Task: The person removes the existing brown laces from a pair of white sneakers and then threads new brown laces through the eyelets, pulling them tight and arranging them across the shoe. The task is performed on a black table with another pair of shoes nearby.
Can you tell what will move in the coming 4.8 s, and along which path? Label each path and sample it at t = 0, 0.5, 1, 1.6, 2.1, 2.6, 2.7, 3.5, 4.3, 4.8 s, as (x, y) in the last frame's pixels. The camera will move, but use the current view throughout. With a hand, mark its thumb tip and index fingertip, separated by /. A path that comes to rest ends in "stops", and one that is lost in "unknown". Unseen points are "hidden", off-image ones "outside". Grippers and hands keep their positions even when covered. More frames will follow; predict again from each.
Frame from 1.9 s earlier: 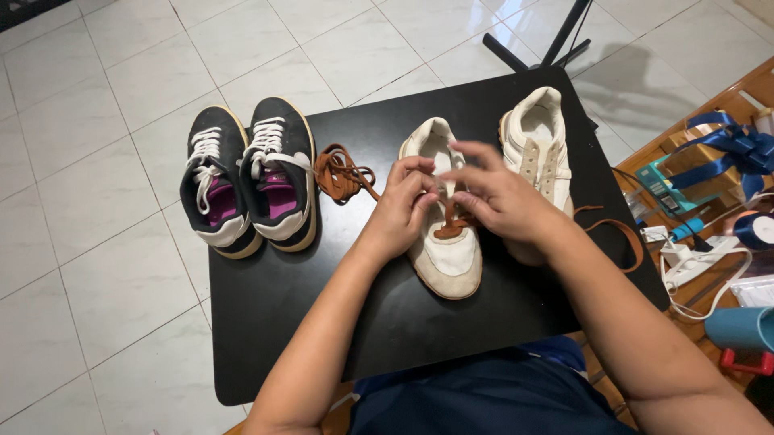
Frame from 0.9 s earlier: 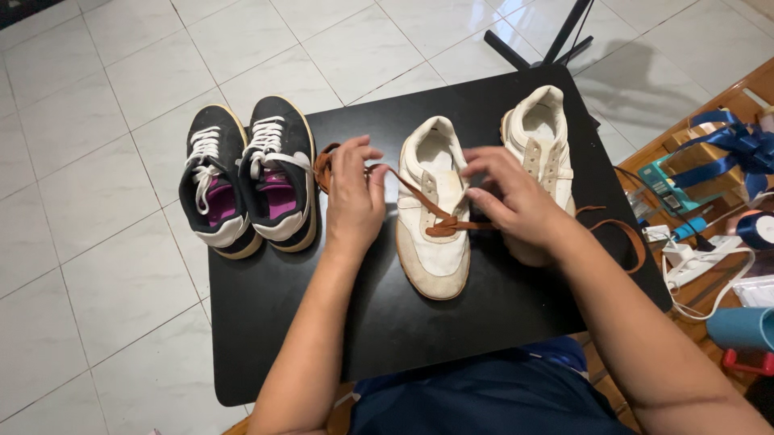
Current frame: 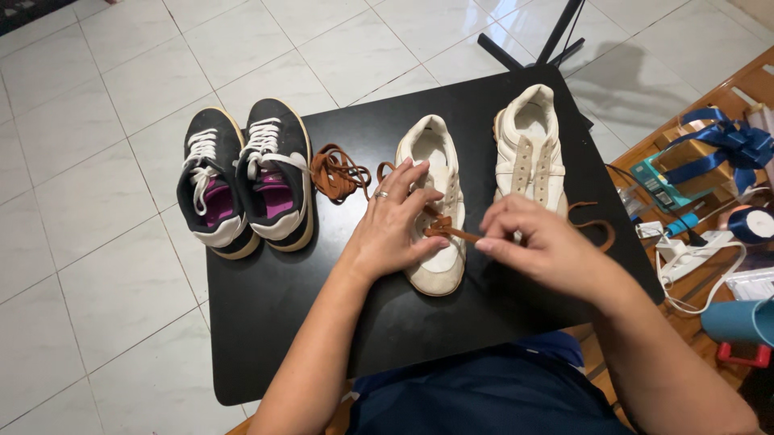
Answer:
brown shoelace: (450, 230) (469, 193) (462, 194) (459, 236) (426, 228) (424, 238) (425, 238) (424, 248) (428, 232) (433, 229)
left hand: (447, 244)/(438, 201) (424, 209)/(429, 202) (407, 203)/(417, 200) (444, 224)/(456, 198) (374, 188)/(388, 181) (328, 176)/(340, 177) (330, 177)/(336, 174) (382, 199)/(391, 189) (372, 197)/(374, 192) (382, 201)/(381, 198)
right hand: (482, 246)/(495, 252) (595, 162)/(561, 185) (585, 163)/(546, 160) (462, 221)/(448, 225) (476, 263)/(452, 260) (494, 284)/(470, 282) (493, 285)/(471, 283) (403, 188)/(410, 174) (483, 145)/(473, 115) (645, 99)/(673, 74)

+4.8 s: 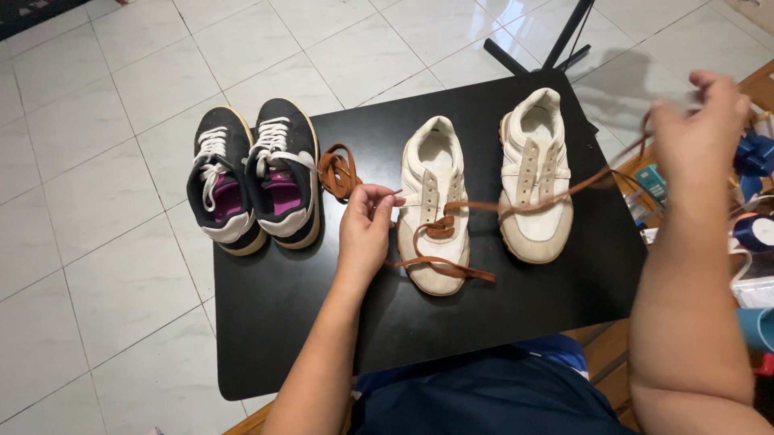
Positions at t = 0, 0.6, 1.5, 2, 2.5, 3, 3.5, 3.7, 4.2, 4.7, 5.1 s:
left hand: (391, 198)/(390, 195) (402, 209)/(402, 208) (413, 225)/(407, 225) (418, 224)/(408, 224) (420, 223)/(412, 222) (422, 227)/(411, 226) (433, 216)/(412, 220) (430, 215)/(416, 218) (420, 215)/(413, 223) stops
right hand: (659, 100)/(688, 74) (449, 210)/(448, 202) (432, 208)/(434, 205) (434, 212)/(426, 207) (440, 214)/(427, 203) (435, 225)/(427, 215) (437, 223)/(433, 211) (441, 217)/(442, 211) (582, 107)/(588, 110) (443, 222)/(438, 209) (491, 163)/(494, 156)

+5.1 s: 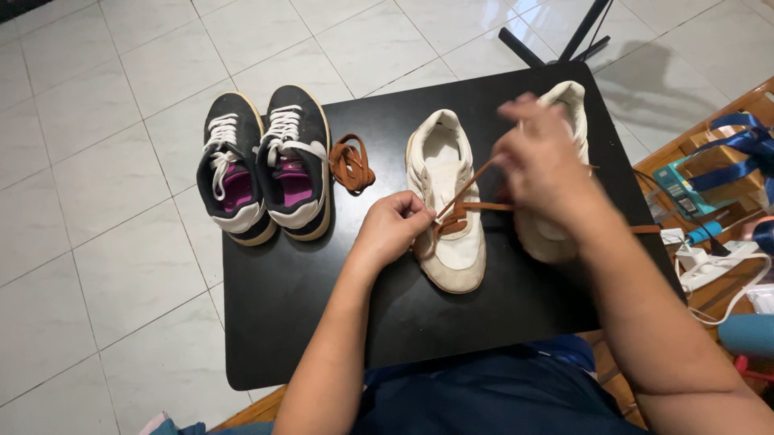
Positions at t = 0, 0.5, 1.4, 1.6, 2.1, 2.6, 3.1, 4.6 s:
white sneaker with beige toe: (446, 202) (447, 201) (462, 197) stops
brown shoelace: (453, 217) (457, 219) (472, 216) (469, 219) (472, 214) (475, 213) (466, 220) (475, 210)
left hand: (433, 213)/(424, 223) (431, 230)/(429, 218) (434, 224)/(451, 179) (441, 216)/(455, 190) (447, 223)/(447, 200) (459, 224)/(460, 201) (445, 218)/(443, 205) (453, 208)/(456, 184)
right hand: (503, 159)/(506, 152) (483, 195)/(472, 183) (476, 201)/(479, 195) (470, 202)/(476, 193) (481, 194)/(494, 194) (484, 195)/(496, 190) (469, 212)/(462, 206) (491, 197)/(488, 187)

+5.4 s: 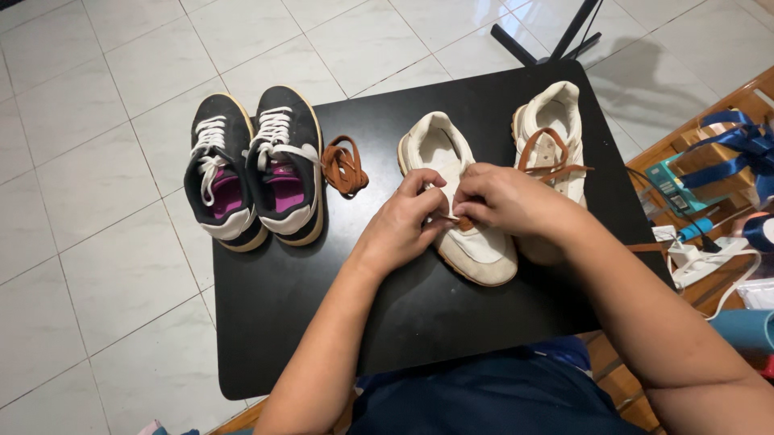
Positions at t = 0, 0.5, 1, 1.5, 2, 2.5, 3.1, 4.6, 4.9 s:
brown shoelace: (464, 221) (463, 222) (468, 217) (488, 210) (503, 190) (488, 172) (480, 198) (500, 234) (493, 238)
left hand: (448, 226)/(439, 212) (450, 228)/(442, 210) (460, 222)/(452, 193) (474, 217)/(475, 200) (473, 201)/(470, 200) (473, 193)/(467, 183) (469, 199)/(458, 196) (504, 277)/(489, 284) (480, 280)/(471, 286)
right hand: (458, 213)/(460, 207) (461, 215)/(462, 213) (473, 208)/(468, 213) (511, 193)/(515, 209) (684, 70)/(663, 98) (486, 196)/(473, 189) (521, 157)/(509, 162) (617, 134)/(599, 136) (615, 135)/(597, 136)

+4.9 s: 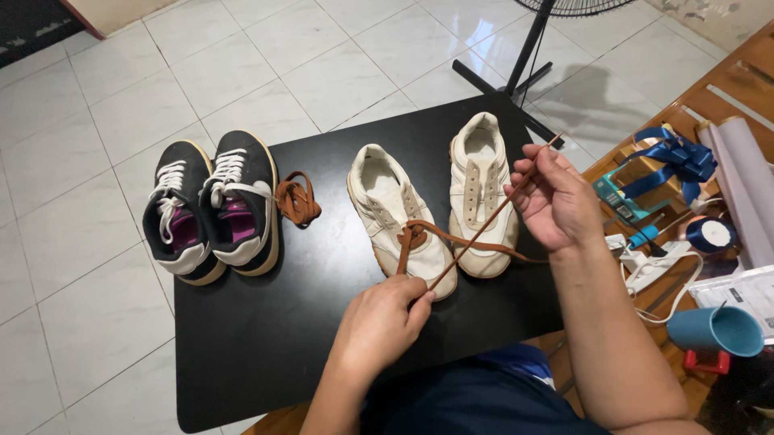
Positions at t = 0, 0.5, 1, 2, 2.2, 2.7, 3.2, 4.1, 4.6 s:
white sneaker with beige toe: (398, 221) (410, 221) (406, 217) (410, 216) (409, 220) (410, 221) (409, 221) (413, 224) (405, 225)
brown shoelace: (445, 254) (425, 241) (421, 238) (422, 236) (421, 239) (428, 234) (429, 232) (423, 226) (413, 225)
left hand: (431, 294)/(425, 301) (402, 203)/(395, 195) (417, 195)/(408, 207) (429, 195)/(416, 205) (426, 197)/(420, 205) (415, 210)/(420, 204) (403, 198)/(411, 190) (386, 185)/(394, 179) (277, 163)/(284, 159)
right hand: (550, 151)/(535, 152) (479, 185)/(471, 191) (450, 203)/(444, 212) (436, 210)/(445, 219) (433, 212)/(443, 219) (438, 196)/(440, 204) (468, 175)/(440, 146) (445, 190)/(422, 174) (444, 189)/(427, 176)

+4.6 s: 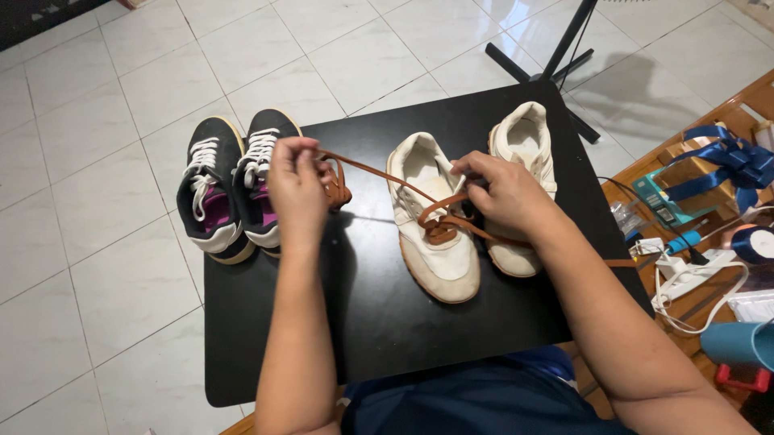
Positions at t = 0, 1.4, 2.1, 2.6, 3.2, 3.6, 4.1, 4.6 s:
left hand: (307, 150)/(314, 146) (389, 148)/(388, 147) (430, 201)/(439, 194) (434, 194)/(432, 186) (428, 184)/(425, 180) (407, 172)/(405, 170) (403, 171)/(396, 173) (412, 180)/(403, 163)
right hand: (473, 184)/(456, 170) (473, 194)/(462, 193) (459, 227)/(460, 212) (474, 201)/(472, 204) (462, 189)/(450, 178) (462, 188)/(459, 189) (436, 196)/(436, 189) (460, 216)/(471, 211)

